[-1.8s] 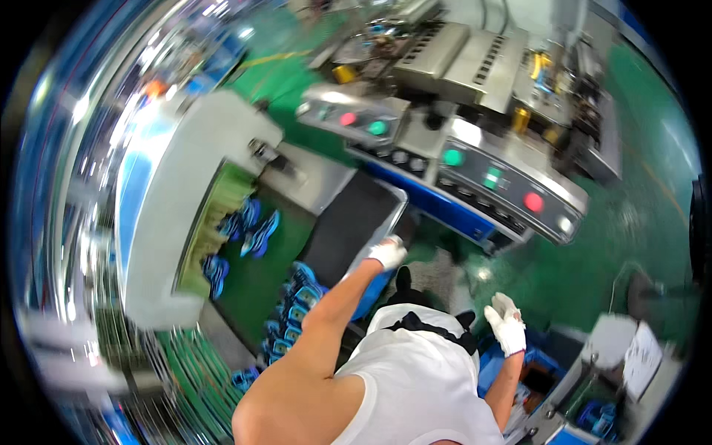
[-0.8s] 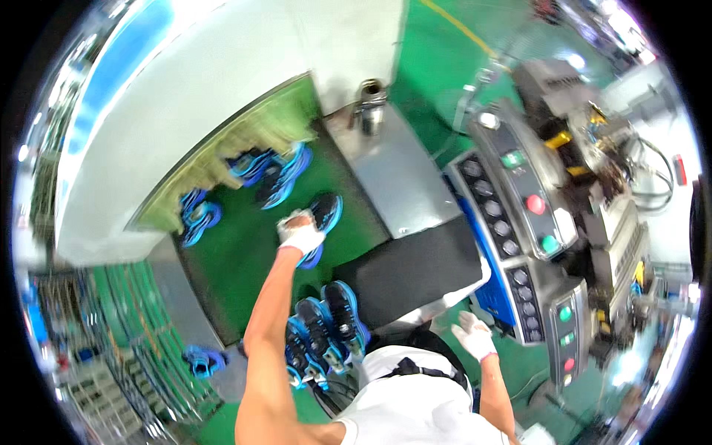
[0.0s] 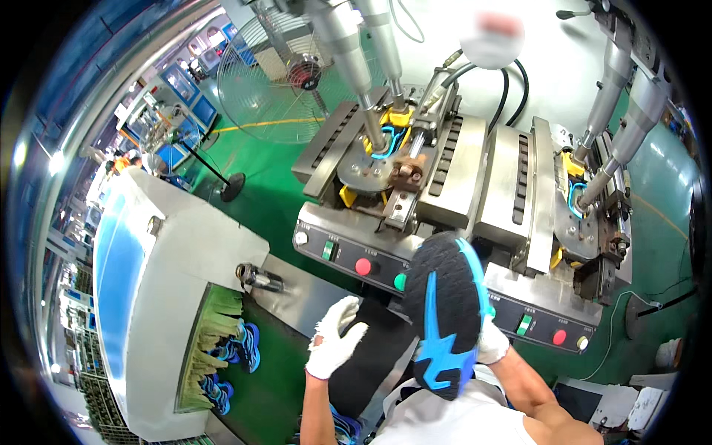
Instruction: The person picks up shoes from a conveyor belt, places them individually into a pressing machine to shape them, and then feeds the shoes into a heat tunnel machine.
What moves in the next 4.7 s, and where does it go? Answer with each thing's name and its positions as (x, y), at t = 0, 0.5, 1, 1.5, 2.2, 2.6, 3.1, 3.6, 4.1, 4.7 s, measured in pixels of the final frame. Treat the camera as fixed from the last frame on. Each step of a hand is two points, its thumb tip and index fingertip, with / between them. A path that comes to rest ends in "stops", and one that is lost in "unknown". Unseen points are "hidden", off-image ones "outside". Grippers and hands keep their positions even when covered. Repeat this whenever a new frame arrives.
black and blue sneaker: (445, 314) (516, 260) (492, 253) (492, 286) (377, 166) (398, 171) (393, 144) stops
black and blue sneaker: (389, 140) (389, 140) (389, 140) (395, 157) (309, 325) (336, 399) (327, 396) (338, 398) stops
black and blue sneaker: (219, 395) (219, 395) (219, 395) (219, 395) (219, 395) (219, 395) (219, 395) (219, 395) (227, 394) (350, 360)
left hand: (364, 326)/(351, 298) (367, 240)/(365, 216) (374, 188)/(382, 171) (396, 160)/(391, 145) (320, 342)/(306, 336) (354, 409)/(332, 410) (354, 394)/(330, 394) (252, 402)/(242, 409) (230, 399)/(226, 401) (377, 380)/(376, 370)
right hand: (465, 312)/(441, 311) (544, 291)/(494, 257) (521, 289)/(475, 255) (511, 316)/(496, 299) (380, 157)/(380, 153) (388, 163)/(393, 164) (376, 247)/(376, 211) (422, 297)/(422, 265) (443, 364)/(459, 341) (364, 380)/(369, 358)

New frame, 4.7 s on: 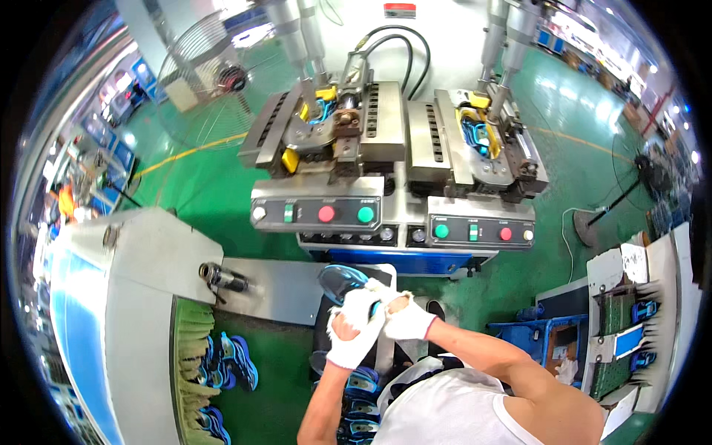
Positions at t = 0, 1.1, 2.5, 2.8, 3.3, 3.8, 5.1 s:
black and blue sneaker: (358, 378) (358, 378) (358, 378) (358, 378) (337, 364) (487, 306) hidden
black and blue sneaker: (350, 289) (548, 229) (484, 122) stops
black and blue sneaker: (478, 136) (470, 144) (345, 347) (350, 345) (355, 340) (516, 324) hidden
left hand: (381, 311)/(376, 300) (469, 137)/(453, 131) (367, 348)/(344, 363) (364, 370)/(336, 377) (350, 365)/(327, 366) (480, 333)/(478, 301) (327, 334)/(321, 338)
right hand: (367, 319)/(364, 296) (554, 263)/(552, 258) (435, 221)/(433, 188) (413, 290)/(401, 252) (368, 341)/(370, 318) (511, 334)/(519, 326) (505, 327)/(506, 313)

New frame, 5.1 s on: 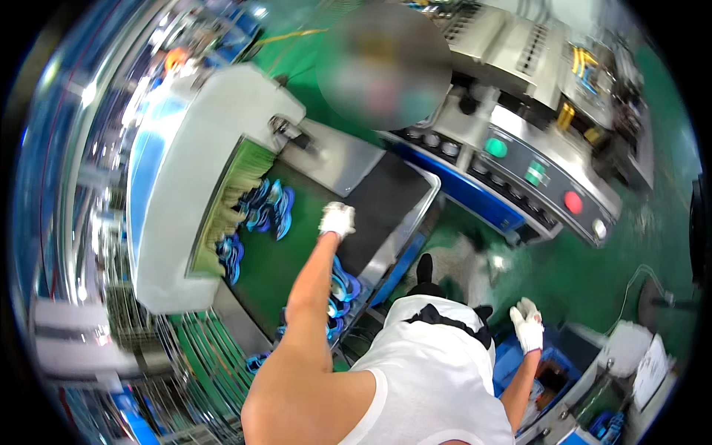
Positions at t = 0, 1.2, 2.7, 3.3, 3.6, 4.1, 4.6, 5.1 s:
black and blue sneaker: hidden hidden (422, 41) (355, 94) (352, 222) (348, 236) (347, 249) (346, 252)
black and blue sneaker: (283, 211) (343, 223) (505, 122) (409, 27) (452, 43) (447, 44) (412, 21) (412, 21)
left hand: (353, 213)/(348, 215) (331, 210)/(328, 205) (431, 41)/(429, 31) (352, 111)/(338, 97) (358, 234)/(337, 228) (365, 230)/(347, 227) (365, 251)/(349, 250) (258, 268)/(247, 276)
right hand: (513, 312)/(525, 299) (352, 223)/(354, 201) (511, 133)/(514, 124) (419, 25)/(421, 25) (443, 43)/(445, 43) (443, 29)/(445, 31) (400, 62)/(406, 41) (440, 149)/(443, 114)

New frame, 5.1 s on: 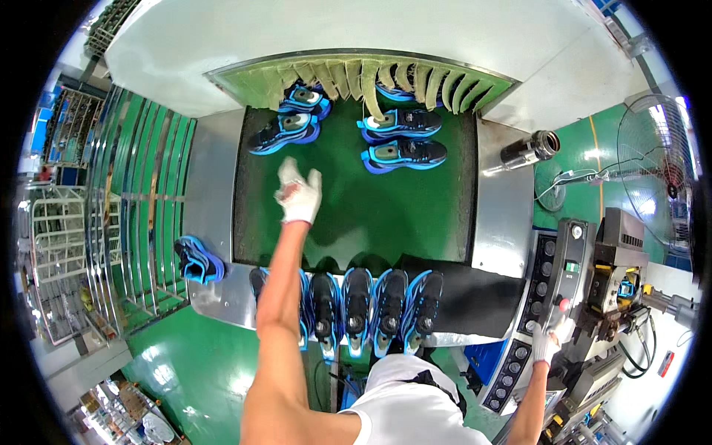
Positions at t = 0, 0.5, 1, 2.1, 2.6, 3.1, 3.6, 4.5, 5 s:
black and blue sneaker: (421, 309) (421, 309) (421, 309) (421, 309) (421, 309) (421, 309) (421, 309) (495, 377) outside
black and blue sneaker: (584, 421) (584, 421) (584, 421) (576, 387) (540, 393) (449, 307) (460, 317) (479, 398) outside
black and blue sneaker: (284, 133) (281, 145) (502, 313) outside (575, 405) (570, 397) (583, 417) stops
left hand: (316, 173)/(291, 161) (276, 153)/(269, 146) (479, 339)/(486, 334) (577, 394)/(582, 382) (533, 387)/(546, 367) (437, 318)/(429, 294) (425, 336)/(419, 313) (473, 378)/(493, 361) outside
right hand: (534, 327)/(562, 319) (483, 353)/(495, 347) (472, 340)/(496, 323) outside (571, 409)/(570, 407) (572, 392)/(570, 394) (509, 374)/(537, 363) (458, 394)/(438, 389) outside

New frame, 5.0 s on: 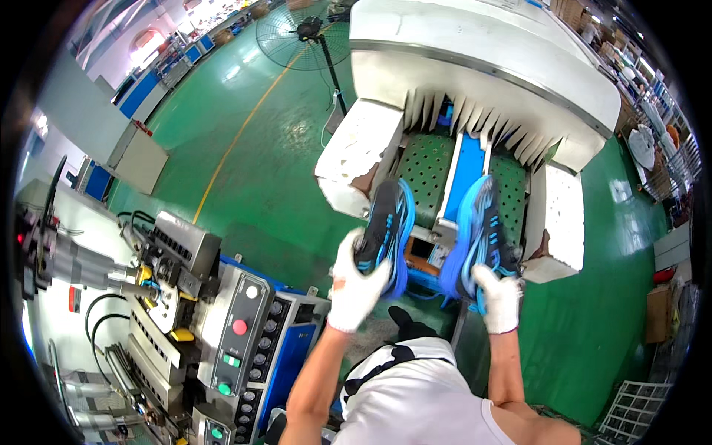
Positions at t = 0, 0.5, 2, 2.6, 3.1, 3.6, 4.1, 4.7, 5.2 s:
black and blue sneaker: (386, 236) (410, 145) hidden hidden hidden hidden hidden hidden hidden
black and blue sneaker: (478, 245) (488, 155) hidden hidden hidden hidden hidden hidden hidden
black and blue sneaker: (143, 406) (143, 406) (143, 406) (143, 406) (143, 406) (143, 406) (143, 406) (161, 436) outside
black and blue sneaker: hidden hidden outside (283, 437) (284, 431) (224, 441) (179, 374) (160, 395) (170, 379)
left hand: (384, 264)/(358, 234) (431, 168)/(414, 146) outside (295, 439)/outside (281, 429)/(296, 437) outside (164, 390)/(151, 390) (172, 440)/outside outside
right hand: (473, 271)/(481, 257) (496, 153)/(514, 140) (294, 427)/(290, 414) (299, 435)/(286, 434) (288, 419)/(287, 400) (240, 436)/(238, 430) (192, 378)/(188, 363) (168, 393)/(169, 389) (163, 374)/(162, 369)

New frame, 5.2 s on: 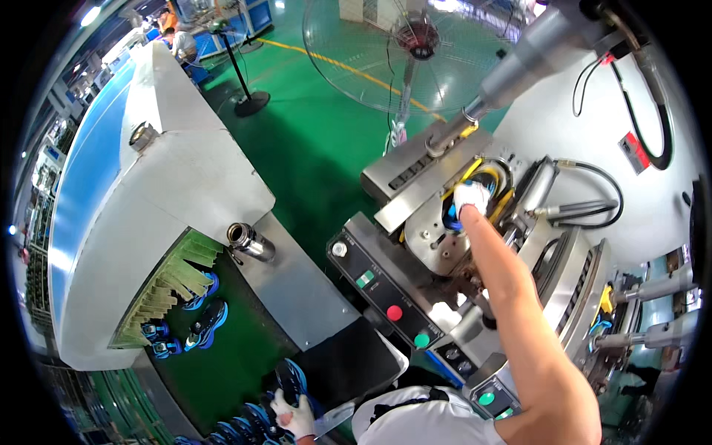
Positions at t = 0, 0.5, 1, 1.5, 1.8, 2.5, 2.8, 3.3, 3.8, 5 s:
black and blue sneaker: (290, 387) (291, 387) (306, 397) stops
black and blue sneaker: (600, 328) (600, 328) (600, 328) (600, 328) (600, 328) (600, 328) (600, 328) (574, 329) (464, 416) (332, 390)
black and blue sneaker: (469, 200) (489, 189) (492, 201) (492, 201) (492, 201) (492, 201) (492, 201) (492, 201) (492, 201) hidden
black and blue sneaker: (166, 348) (166, 348) (166, 348) (166, 344) (177, 353) outside outside outside (583, 345) (576, 361)
left hand: (310, 392)/(287, 384) (304, 394)/(286, 391) (287, 395)/(271, 386) (168, 335)/(158, 332) (179, 355)/(175, 352) outside/(485, 439) (569, 379)/(577, 347) (573, 327)/(567, 307) (420, 415)/(424, 385) (309, 410)/(290, 394)
right hand: (481, 195)/(486, 195) (478, 176)/(479, 179) (439, 329)/(453, 295) (434, 383)/(454, 363) (403, 406)/(421, 386) outside/(440, 428) outside outside (579, 338)/(577, 337) (379, 412)/(399, 380)

